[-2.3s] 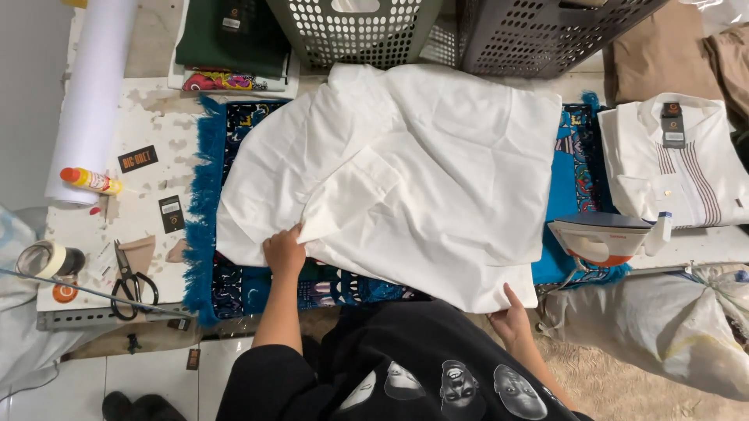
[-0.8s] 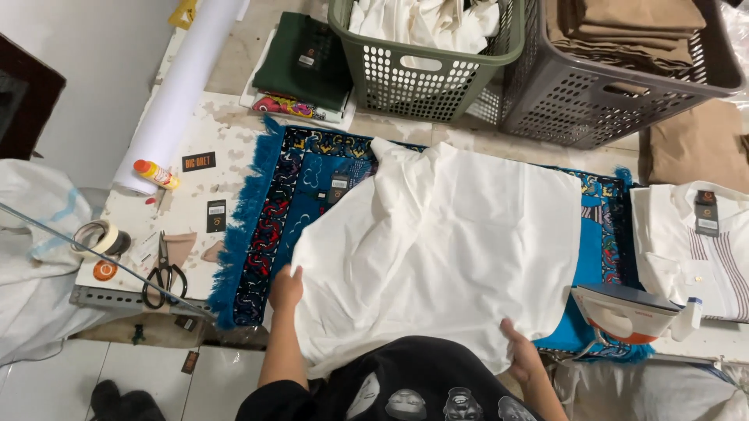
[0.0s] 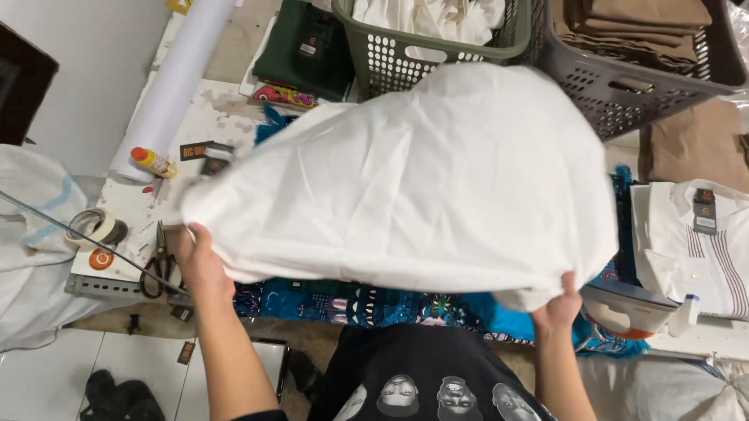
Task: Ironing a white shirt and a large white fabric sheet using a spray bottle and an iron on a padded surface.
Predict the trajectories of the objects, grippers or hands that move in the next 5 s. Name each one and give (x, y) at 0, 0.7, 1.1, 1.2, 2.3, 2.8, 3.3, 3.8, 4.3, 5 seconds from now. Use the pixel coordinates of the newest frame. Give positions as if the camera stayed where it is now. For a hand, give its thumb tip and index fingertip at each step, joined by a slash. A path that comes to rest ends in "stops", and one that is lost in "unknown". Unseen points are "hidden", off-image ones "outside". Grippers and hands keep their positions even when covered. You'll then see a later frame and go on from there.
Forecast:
white long-sleeved shirt: (415, 193) (390, 255) (380, 261) (378, 261) (380, 250) (408, 251) (421, 216) (426, 185) (417, 217) (398, 216)
left hand: (194, 222)/(200, 208) (234, 323)/(237, 329) (239, 327)/(248, 349) (239, 327)/(248, 350) (212, 325)/(217, 336) (320, 184)/(296, 156) (300, 104)/(302, 97) (357, 138)/(342, 113) (341, 238)/(326, 216) (277, 314)/(283, 322)
right hand: (571, 269)/(558, 245) (477, 242)/(483, 257) (351, 180)/(348, 168) (349, 183)/(346, 176) (410, 144)/(401, 132) (527, 223)/(535, 206) (570, 155)/(578, 156) (524, 206)/(550, 193) (511, 281)/(516, 275) (598, 319)/(608, 328)

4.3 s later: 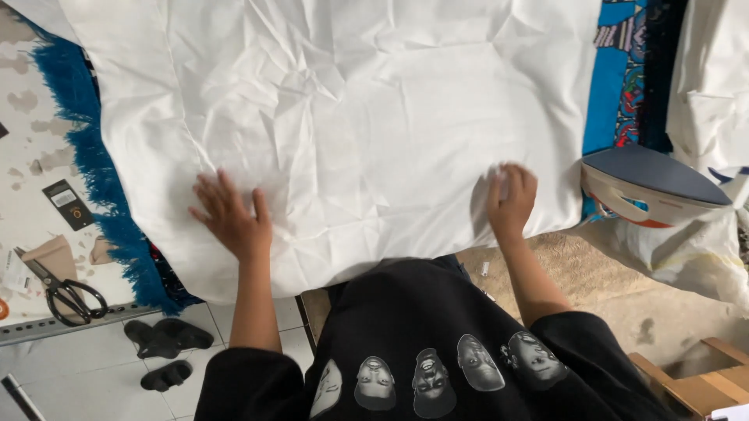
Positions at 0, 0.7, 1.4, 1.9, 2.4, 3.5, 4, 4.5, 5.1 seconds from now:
white long-sleeved shirt: (351, 129) (334, 112) hidden hidden (335, 115) (363, 145) (352, 163) (359, 139) (360, 152)
clothes iron with dark soleplate: (650, 185) (655, 189) (714, 253) outside outside outside stops
left hand: (258, 193)/(221, 173) (231, 289)/(242, 293) unknown
right hand: (494, 177)/(501, 168) (603, 196)/(613, 201) (690, 252)/(702, 242) (722, 193)/(733, 186) (693, 201)/(740, 207) (564, 246)/(556, 239) (596, 253)/(586, 233) (601, 234)/(600, 220) (593, 232)/(585, 233)

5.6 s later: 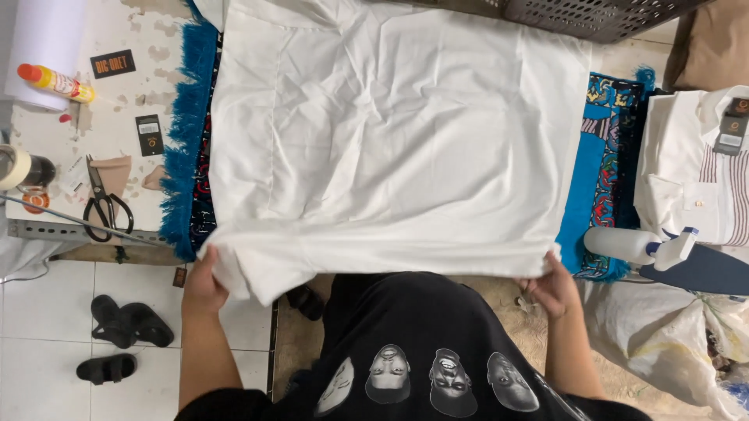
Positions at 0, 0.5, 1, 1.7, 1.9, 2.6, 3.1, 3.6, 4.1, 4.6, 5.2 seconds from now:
white long-sleeved shirt: (392, 140) (394, 22) (400, 133) (401, 156) (405, 158) (401, 162) (397, 166) (396, 156) (395, 147) (392, 142) (397, 162)
left hand: (217, 246)/(229, 236) outside (233, 199)/(229, 213) (286, 300)/(268, 259) (276, 278)/(270, 277) (233, 320)/(231, 312) (230, 415)/(215, 404) (217, 193)/(209, 190) (243, 115)/(224, 115) (224, 101)/(206, 96) (296, 170)/(272, 152)

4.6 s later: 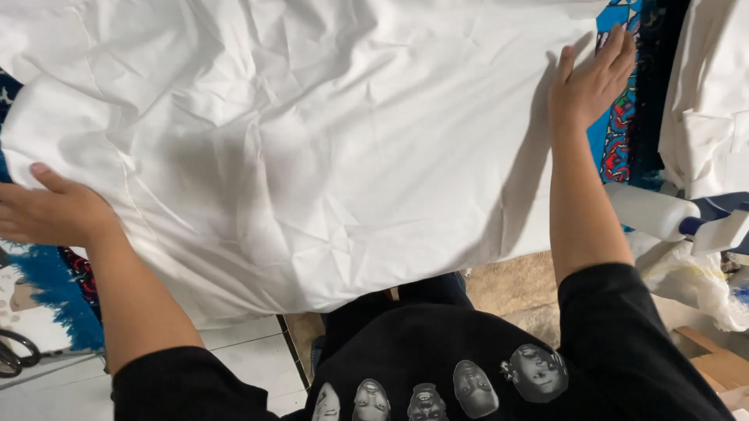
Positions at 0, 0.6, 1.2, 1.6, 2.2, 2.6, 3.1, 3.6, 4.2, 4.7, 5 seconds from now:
white long-sleeved shirt: (316, 140) (333, 161) (343, 142) (348, 147) (325, 130) (277, 71) (328, 98) (326, 105) (356, 133) (351, 137) (343, 146)
left hand: (39, 165)/(2, 173) (198, 224)/(152, 214) (192, 302)/(165, 324) (246, 337)/(218, 330) (45, 309)/(36, 277) outside (147, 280)/(108, 262) (114, 291)/(80, 283) (197, 419)/(168, 387) (199, 380)/(181, 393) (184, 294)/(158, 302)
right hand: (565, 48)/(609, 32) (518, 159)/(543, 133) (574, 229)/(559, 231) (545, 257)/(548, 244) (617, 100)/(582, 104) outside (560, 172)/(560, 182) (572, 185)/(573, 191) (582, 193)/(577, 199) (574, 202)/(575, 207) (574, 205)/(581, 210)

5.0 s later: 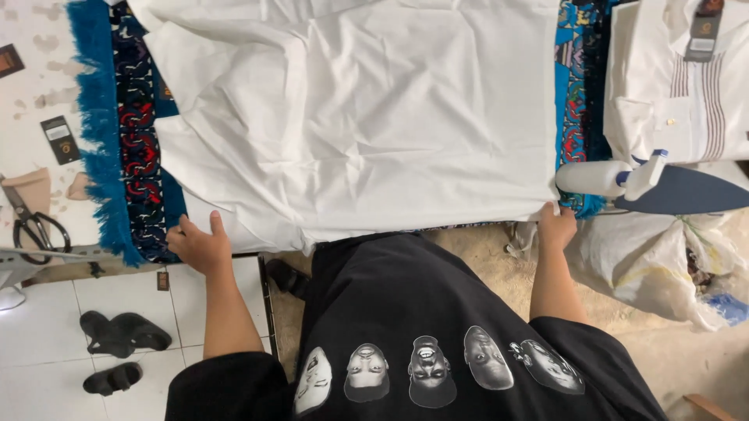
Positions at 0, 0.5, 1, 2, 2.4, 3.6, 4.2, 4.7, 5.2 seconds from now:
white long-sleeved shirt: (357, 123) (360, 109) (361, 83) (384, 57) (406, 51) (362, 103) (366, 115) (365, 103) (366, 107)
left hand: (206, 215)/(183, 219) (201, 214)/(184, 214) (507, 113)/(516, 88) (540, 15)/(547, 14) (543, 15)/outside (203, 217)/(170, 223) (205, 231)/(206, 234) (188, 158)/(171, 159) (163, 176)/(155, 172)
right hand: (550, 200)/(557, 207) (549, 202)/(548, 211) (550, 202)/(550, 204) (546, 216)/(543, 216) (557, 214)/(554, 219) (498, 185)/(539, 167) (456, 209)/(490, 193) (443, 208)/(465, 187) (368, 216)/(366, 184)

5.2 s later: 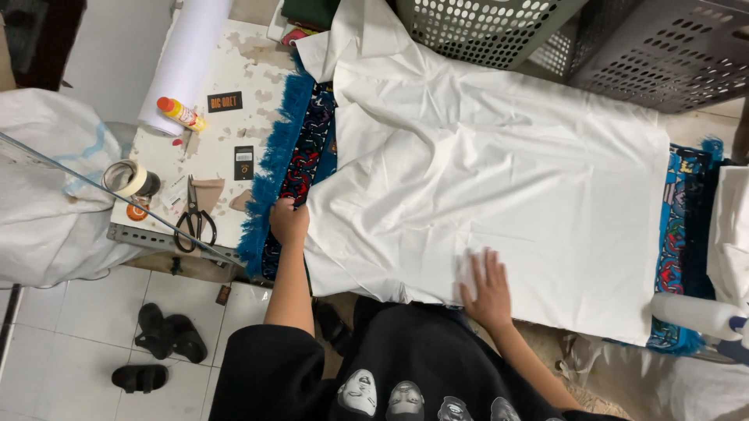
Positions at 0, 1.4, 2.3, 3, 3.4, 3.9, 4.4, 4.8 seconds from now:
white long-sleeved shirt: (480, 193) (446, 159) (459, 187) (485, 186) (485, 186) (470, 188) stops
white spray bottle: (700, 316) (700, 316) (700, 316) (706, 302) (665, 272) (587, 298) (469, 317) (419, 317)
left hand: (301, 205)/(294, 200) (367, 125)/(364, 105) (344, 265)/(294, 255) (459, 284)/(461, 256) (397, 283)/(385, 259) (328, 266)/(314, 272) (323, 273)/(320, 277) (327, 276)/(327, 279)
right hand: (462, 285)/(470, 256) (335, 268)/(324, 250) (619, 317)/(634, 307) (703, 293)/outside (660, 275)/(703, 253) (570, 297)/(580, 271) (452, 310)/(455, 295) (404, 307)/(404, 301)

